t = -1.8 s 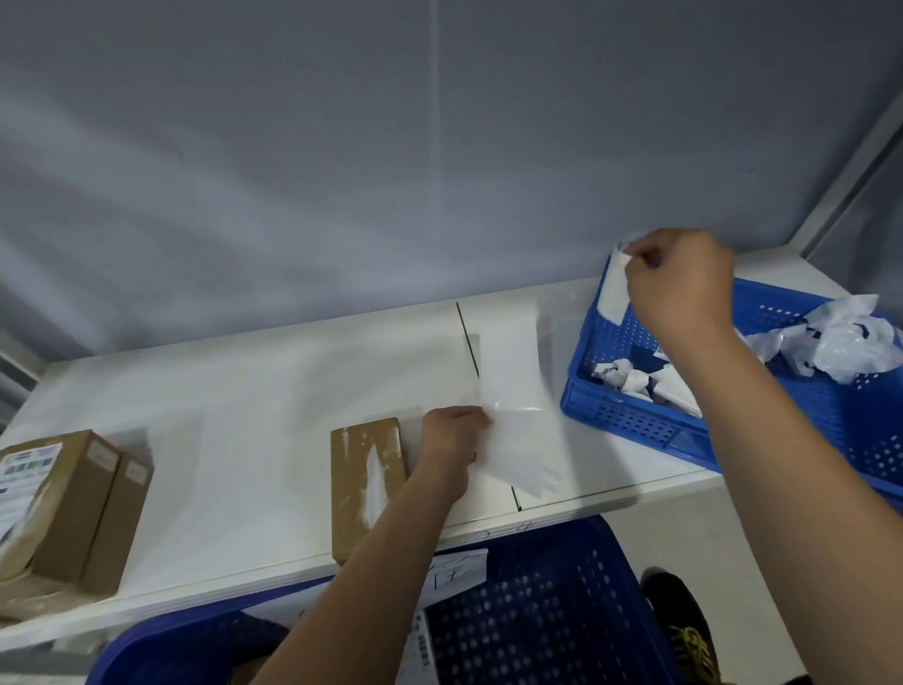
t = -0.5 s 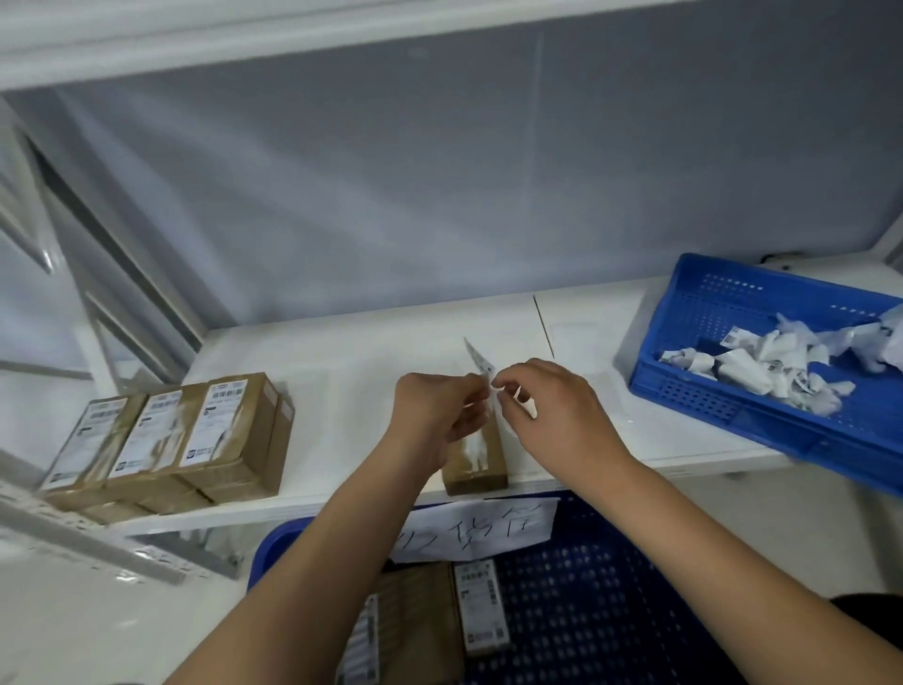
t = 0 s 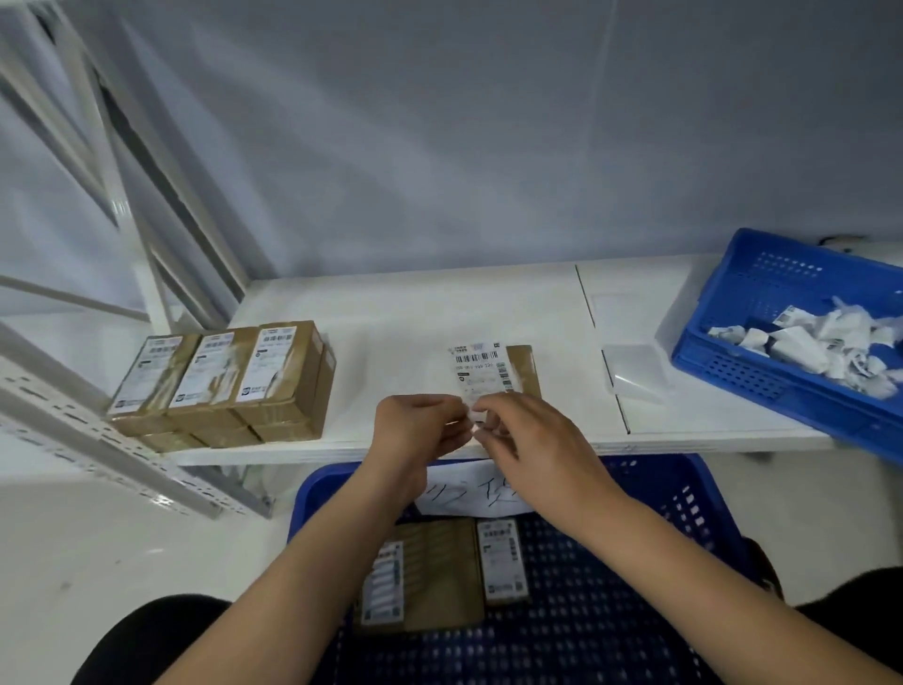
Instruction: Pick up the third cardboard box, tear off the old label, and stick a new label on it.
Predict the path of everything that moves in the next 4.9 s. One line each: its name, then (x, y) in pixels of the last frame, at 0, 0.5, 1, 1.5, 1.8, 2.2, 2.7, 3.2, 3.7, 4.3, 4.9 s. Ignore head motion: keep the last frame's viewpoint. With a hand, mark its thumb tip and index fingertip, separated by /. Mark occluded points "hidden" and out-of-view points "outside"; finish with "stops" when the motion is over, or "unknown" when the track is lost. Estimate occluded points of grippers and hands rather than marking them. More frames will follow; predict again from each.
white shipping label: (483, 376) (500, 377) (506, 389) (516, 371) (513, 374) (503, 381) (518, 381) (512, 380) stops
left hand: (460, 410)/(463, 411) (473, 401)/(472, 393) (477, 413)/(475, 405) (483, 395)/(479, 398) (485, 406)/(483, 408) (482, 414)/(479, 414) (495, 411)/(492, 413) (490, 404)/(486, 408) stops
right hand: (476, 428)/(468, 400) (532, 370)/(525, 360) (539, 366)/(533, 364) (552, 352)/(543, 349) (542, 353)/(536, 347) (527, 365)/(518, 352) (544, 360)/(537, 352) (541, 361)/(538, 347) (542, 367)/(542, 362) (536, 365)/(537, 362) (532, 367)/(535, 362)

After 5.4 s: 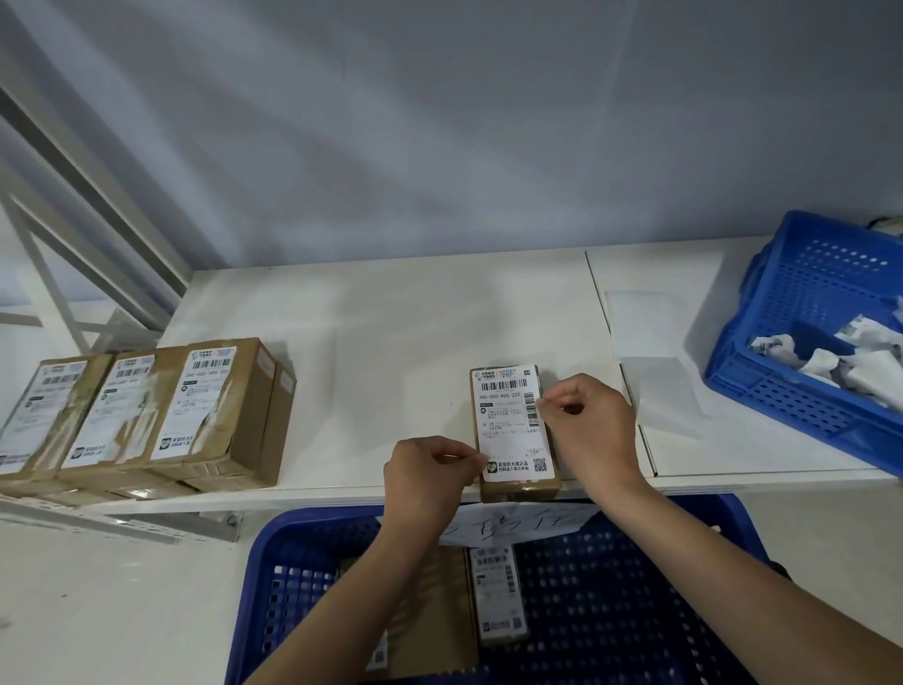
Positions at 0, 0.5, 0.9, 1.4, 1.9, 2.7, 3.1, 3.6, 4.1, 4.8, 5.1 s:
white shipping label: (514, 422) (514, 423) (514, 424) (513, 425) (512, 426) (516, 431) (521, 446) (523, 486) (496, 504) (538, 545) (536, 555)
small flat cardboard box: (515, 431) (515, 431) (515, 431) (515, 431) (515, 431) (518, 436) (521, 452) (525, 484) (500, 501) (540, 538) (536, 545)
left hand: (481, 451)/(480, 455) (485, 448)/(482, 455) (486, 450)/(481, 455) (487, 452)/(478, 456) (486, 451)/(476, 458) (483, 454)/(469, 448) (526, 496)/(485, 458) (513, 513)/(486, 464) (483, 479)/(461, 457) (512, 482)/(505, 460) (503, 468)/(494, 465)
right hand: (539, 401)/(542, 398) (542, 402)/(544, 399) (542, 403)/(542, 399) (539, 404)/(541, 401) (539, 405)/(539, 405) (533, 458)/(551, 414) (533, 477)/(544, 432) (532, 547)/(536, 446) (509, 554)/(507, 467) (546, 467)/(534, 455) (542, 471)/(528, 454)

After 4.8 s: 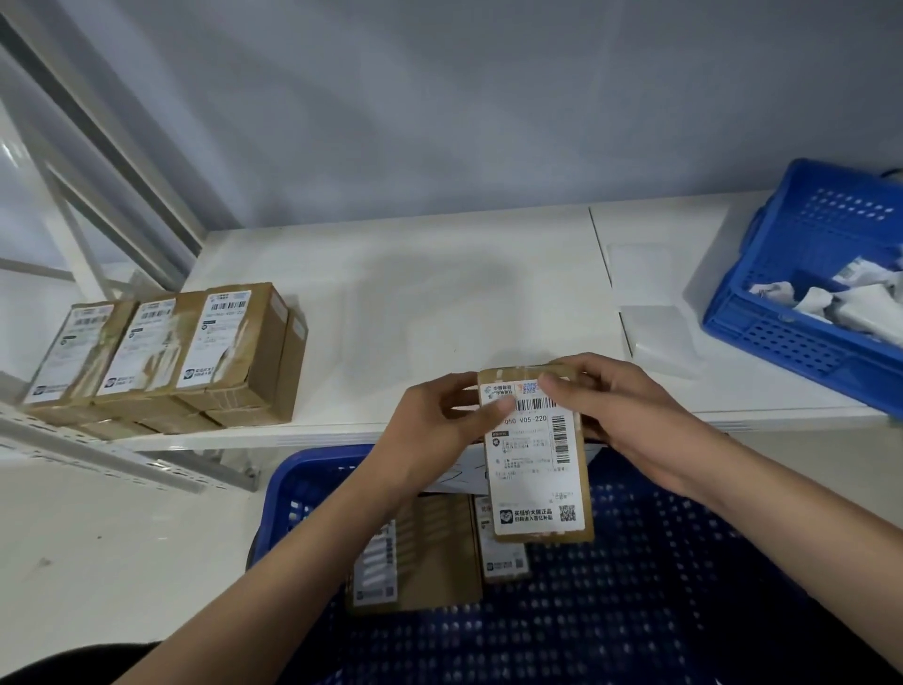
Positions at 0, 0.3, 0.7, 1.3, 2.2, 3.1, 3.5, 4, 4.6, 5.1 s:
white shipping label: (532, 456) (529, 464) (522, 407) (562, 408) (518, 372) (561, 441) (554, 489) (557, 538) (581, 554) (554, 548)
small flat cardboard box: (535, 455) (531, 459) (525, 406) (562, 410) (519, 372) (560, 442) (556, 489) (558, 537) (582, 553) (554, 548)
left hand: (509, 399)/(503, 384) (500, 387)/(493, 390) (498, 387)/(474, 366) (549, 471)/(533, 443) (514, 413)/(503, 392) (540, 462)/(515, 405) (539, 504)/(525, 453) (537, 552)/(526, 511) (556, 569)/(543, 541) (526, 569)/(526, 544)
right hand: (540, 383)/(530, 379) (536, 383)/(525, 377) (530, 402)/(527, 381) (574, 328)/(562, 354) (516, 415)/(512, 392) (567, 374)/(558, 398) (563, 488)/(590, 447) (552, 541)/(581, 503) (567, 563)/(580, 538) (552, 543)/(557, 531)

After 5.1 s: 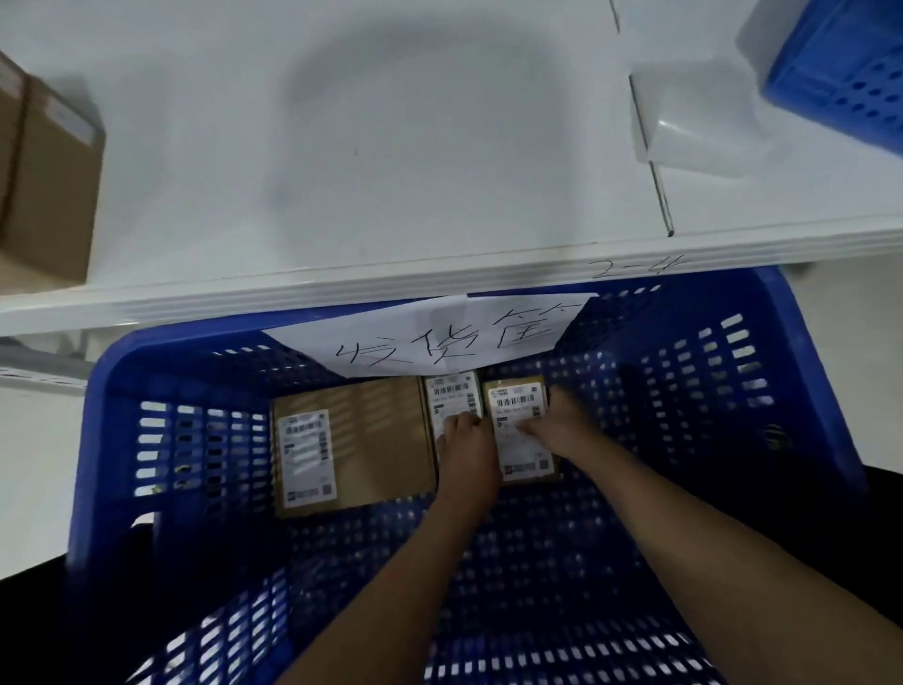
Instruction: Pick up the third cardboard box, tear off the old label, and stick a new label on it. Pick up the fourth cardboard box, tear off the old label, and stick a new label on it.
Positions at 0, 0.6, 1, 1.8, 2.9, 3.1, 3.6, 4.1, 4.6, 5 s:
white shipping label: (521, 431) (514, 411) (515, 404) (512, 413) stops
small flat cardboard box: (521, 431) (515, 411) (515, 404) (513, 414) stops
taped cardboard box with torn label: (11, 127) (11, 127) (11, 127) (11, 127) outside outside outside (324, 119) (456, 204) (510, 244)
left hand: (488, 456)/(488, 428) (462, 467)/(469, 403) (464, 451)/(461, 400) (35, 345)/(6, 267) outside outside outside (73, 110)/(92, 55) (374, 228)/(351, 128) (441, 266)/(426, 132)
right hand: (519, 426)/(525, 411) (522, 454)/(509, 384) (497, 450)/(498, 381) (83, 336)/(143, 257) outside outside outside (115, 342)/outside (499, 133)/(532, 53) (514, 97)/(558, 11)

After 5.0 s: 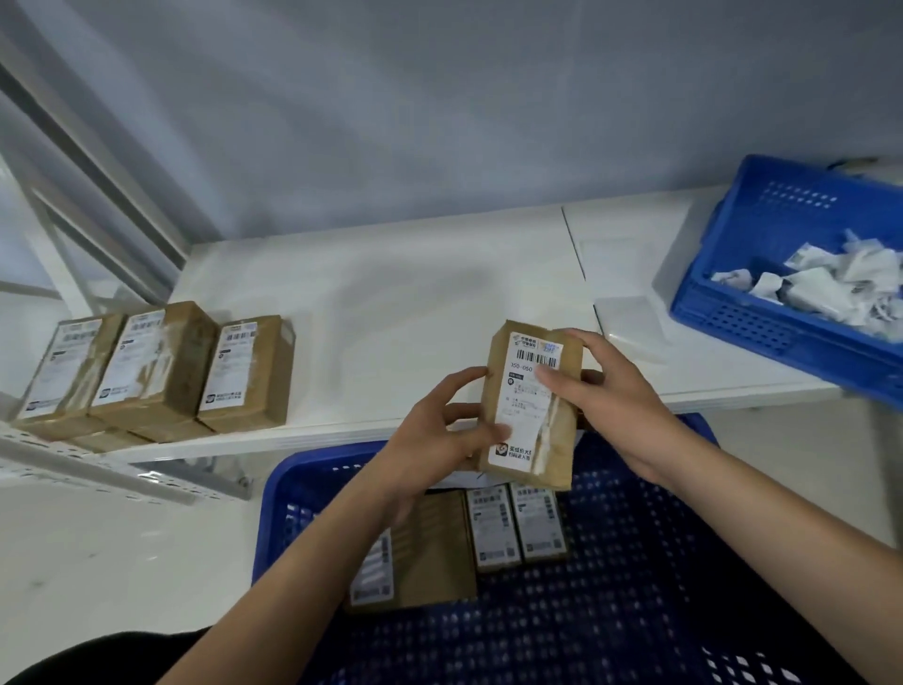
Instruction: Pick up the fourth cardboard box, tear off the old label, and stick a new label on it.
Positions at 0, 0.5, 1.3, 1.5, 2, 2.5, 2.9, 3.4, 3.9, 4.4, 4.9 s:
taped cardboard box with torn label: (531, 404) (512, 423) (517, 434) (514, 433) (503, 421) (501, 420) (504, 424) (503, 422) (499, 422) (506, 425) (501, 420)
left hand: (505, 428)/(495, 369) (485, 404)/(479, 354) (495, 410)/(486, 365) (495, 405)/(486, 366) (486, 395)/(476, 357) (486, 399)/(479, 369) (487, 402)/(478, 371) (485, 400)/(475, 367) (484, 399)/(469, 370) (490, 406)/(474, 375) (482, 399)/(469, 360)
right hand: (533, 366)/(547, 328) (526, 372)/(526, 348) (513, 385)/(509, 352) (513, 385)/(509, 352) (513, 373)/(507, 333) (519, 371)/(509, 339) (514, 376)/(505, 338) (513, 381)/(507, 344) (511, 384)/(504, 344) (511, 382)/(501, 352) (510, 379)/(496, 344)

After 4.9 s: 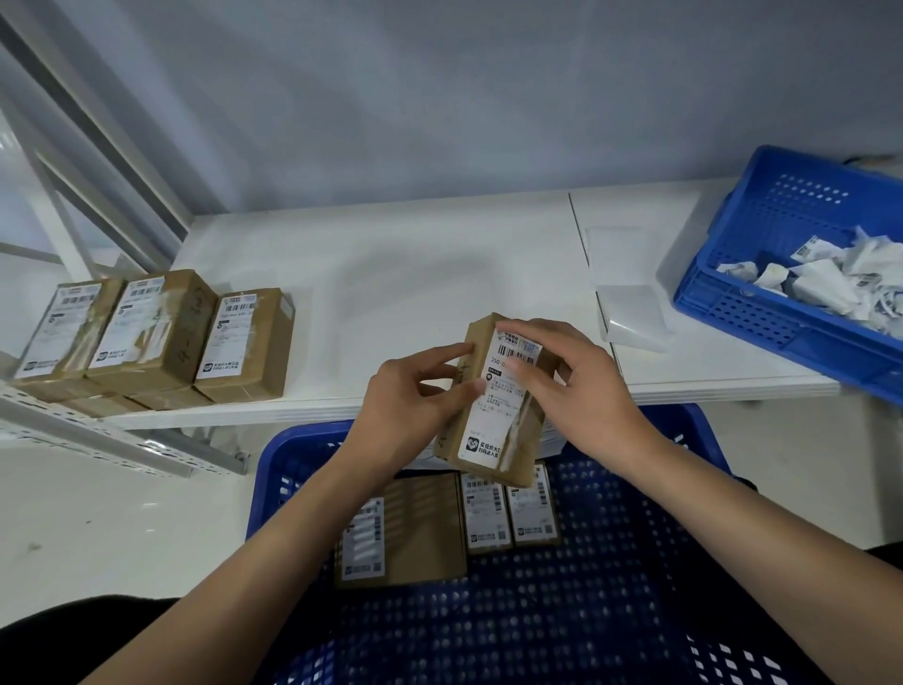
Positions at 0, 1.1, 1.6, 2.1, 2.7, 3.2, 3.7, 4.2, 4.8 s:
left hand: (480, 375)/(469, 337) (481, 373)/(467, 323) (497, 389)/(471, 315) (500, 402)/(475, 321) (500, 404)/(478, 323) (491, 396)/(467, 317) (508, 413)/(479, 323) (502, 424)/(482, 364) (510, 449)/(492, 348)
right hand: (509, 357)/(497, 321) (523, 345)/(521, 301) (532, 338)/(538, 325) (537, 340)/(536, 342) (541, 344)/(539, 345) (529, 345)/(541, 332) (542, 342)/(538, 344) (529, 356)/(523, 362) (514, 369)/(513, 377)

